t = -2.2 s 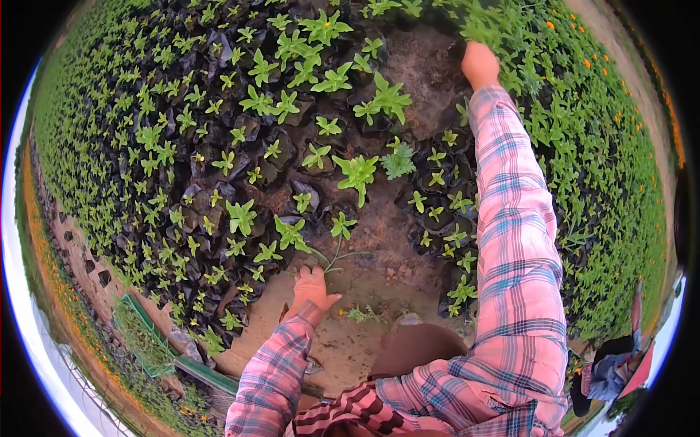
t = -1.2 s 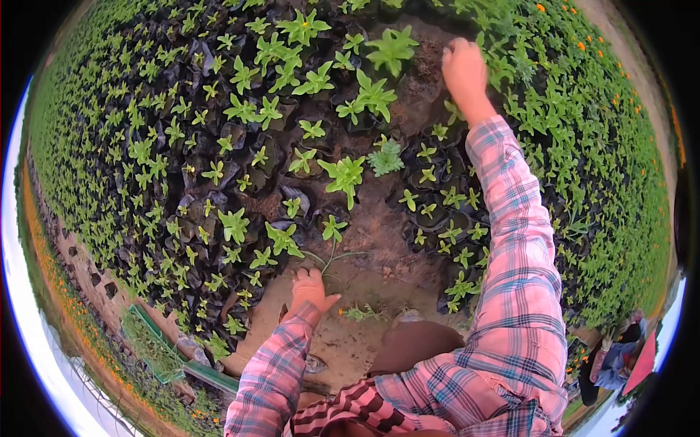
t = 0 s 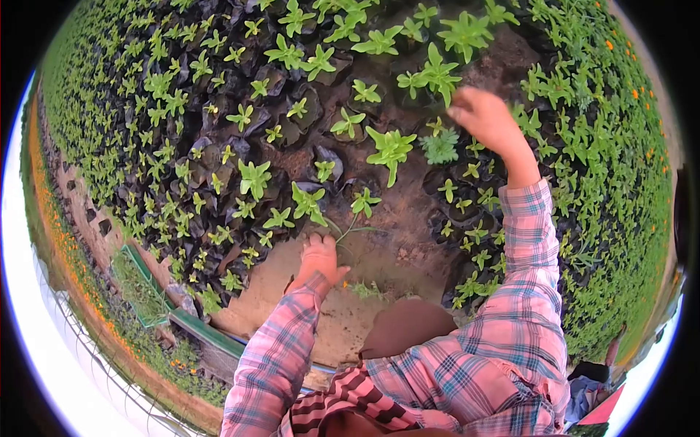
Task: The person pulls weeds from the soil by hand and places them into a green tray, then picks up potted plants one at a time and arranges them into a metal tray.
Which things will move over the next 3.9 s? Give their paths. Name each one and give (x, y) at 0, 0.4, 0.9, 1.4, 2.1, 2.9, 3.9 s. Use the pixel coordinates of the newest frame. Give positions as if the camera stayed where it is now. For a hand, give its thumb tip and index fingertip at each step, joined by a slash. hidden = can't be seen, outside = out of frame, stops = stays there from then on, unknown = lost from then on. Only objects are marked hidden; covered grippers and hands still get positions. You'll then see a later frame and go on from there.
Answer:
long thin grass weed: (343, 233) (343, 233) (340, 232) (286, 263) (268, 301) hidden hidden
feathery marigold seedling in black bag: (440, 147) (419, 197) (382, 282) (382, 282) (382, 282) (378, 256) (249, 326)
left hand: (345, 271)/(326, 242) (346, 269)/(326, 239) (336, 265)/(323, 250) (283, 290)/(273, 275) (268, 320)/(267, 318) (348, 388)/(352, 389) (290, 349)/(281, 343)
right hand: (455, 106)/(456, 97) (459, 137)/(448, 131) (390, 220)/(388, 209) (379, 179)/(389, 176) (380, 229)/(383, 216) (390, 228)/(382, 220) (253, 310)/(254, 304)

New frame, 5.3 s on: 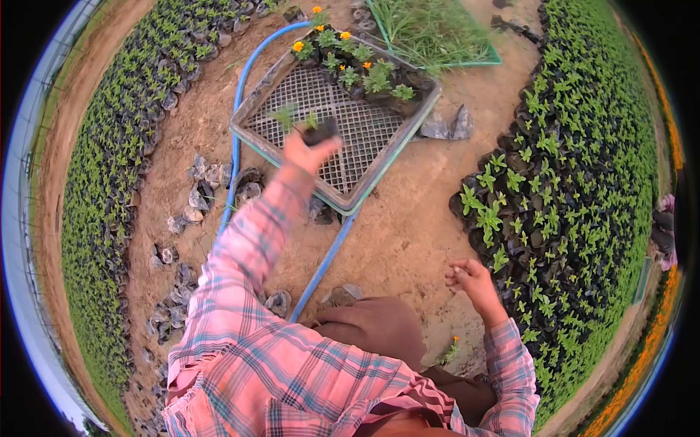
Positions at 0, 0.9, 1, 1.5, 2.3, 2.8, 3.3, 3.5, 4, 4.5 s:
feathery marigold seedling in black bag: (311, 128) (227, 157) stops
left hand: (339, 142)/(325, 128) (320, 125)/(309, 112) (324, 147)/(319, 134) (303, 172)/(303, 170) (256, 316)/(248, 304) (264, 324)/(267, 317) (303, 322)/(301, 320) (295, 321)/(293, 321) (316, 292)/(308, 294) (431, 277)/(425, 275)
right hand: (455, 269)/(450, 264) (471, 317)/(470, 314) (465, 323)/(465, 320) (474, 304)/(474, 303) (471, 291)/(470, 288) (452, 306)/(453, 304) (459, 297)/(460, 296) (457, 305)/(457, 304) (473, 345)/(474, 343) (471, 390)/(479, 391)

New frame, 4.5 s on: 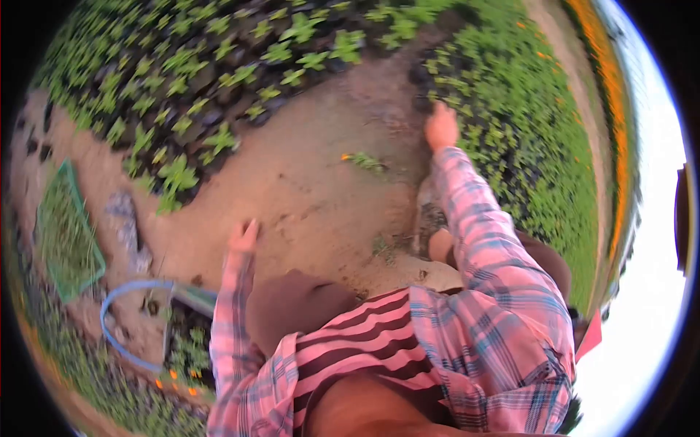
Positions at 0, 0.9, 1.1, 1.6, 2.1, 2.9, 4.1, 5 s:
pair of green seedlings in black bags: hidden hidden (478, 43) (469, 40) (456, 26) (201, 213) (207, 202) (207, 202)
pair of tiny seedlings in black bags: hidden hidden hidden (424, 70) hidden hidden (417, 73) (251, 168)
left hand: (255, 221)/(258, 223) (263, 209)/(249, 212) (262, 219)/(250, 223) (266, 255)/(266, 266) (264, 240)/(244, 237) (267, 243)/(236, 241) (257, 245)/(238, 244) (349, 313)/(350, 295)
right hand: (434, 117)/(438, 104) (458, 96)/(456, 94) (467, 77)/(464, 73) (463, 53)/(459, 49) (457, 42)/(457, 41) (230, 204)/(224, 200) (420, 78)/(424, 74) (289, 155)/(283, 150)

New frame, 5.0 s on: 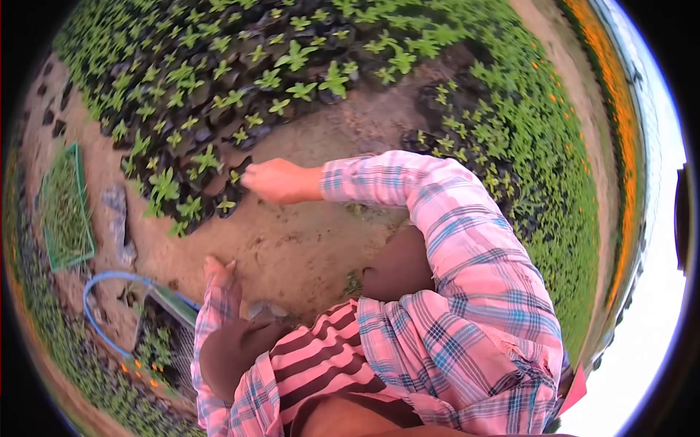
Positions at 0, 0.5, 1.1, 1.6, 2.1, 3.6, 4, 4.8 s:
pair of small seedlings in black bags: (441, 96) (435, 99) (310, 128) (283, 140) stops
small yellow-green seedlings in black bags: hidden hidden hidden (446, 89) (421, 94) (342, 118) stops
pair of small seedlings in black bags: hidden hidden hidden hidden (452, 88) (452, 88) (439, 90) (390, 102)
left hand: (281, 349)/(286, 332) (230, 266)/(222, 263) (236, 264)/(224, 262) (231, 265)/(218, 263) (228, 265)/(221, 266) (310, 201)/(282, 187) stops
right hand: (264, 184)/(259, 179) (431, 119)/(440, 109) (324, 140)/(325, 132) (430, 109)/(436, 97) (423, 105)/(427, 103) (457, 111)/(462, 101) (444, 99)/(444, 96) (475, 79)/(477, 86)

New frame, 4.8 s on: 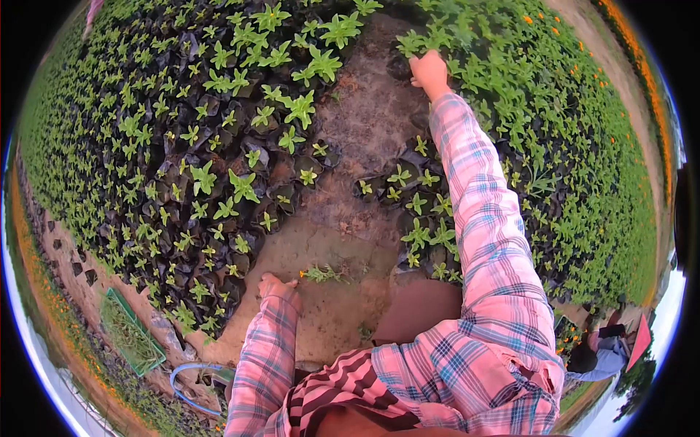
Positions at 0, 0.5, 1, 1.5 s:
pair of leafy seedlings in black bags: (410, 54) (366, 84) (347, 110) (347, 110)
pair of medium seedlings in black bags: hidden (420, 37) (414, 39) (394, 37)
right hand: (413, 57)/(423, 63) (377, 92)/(383, 91) (418, 42)/(432, 49) (391, 46)/(397, 44)

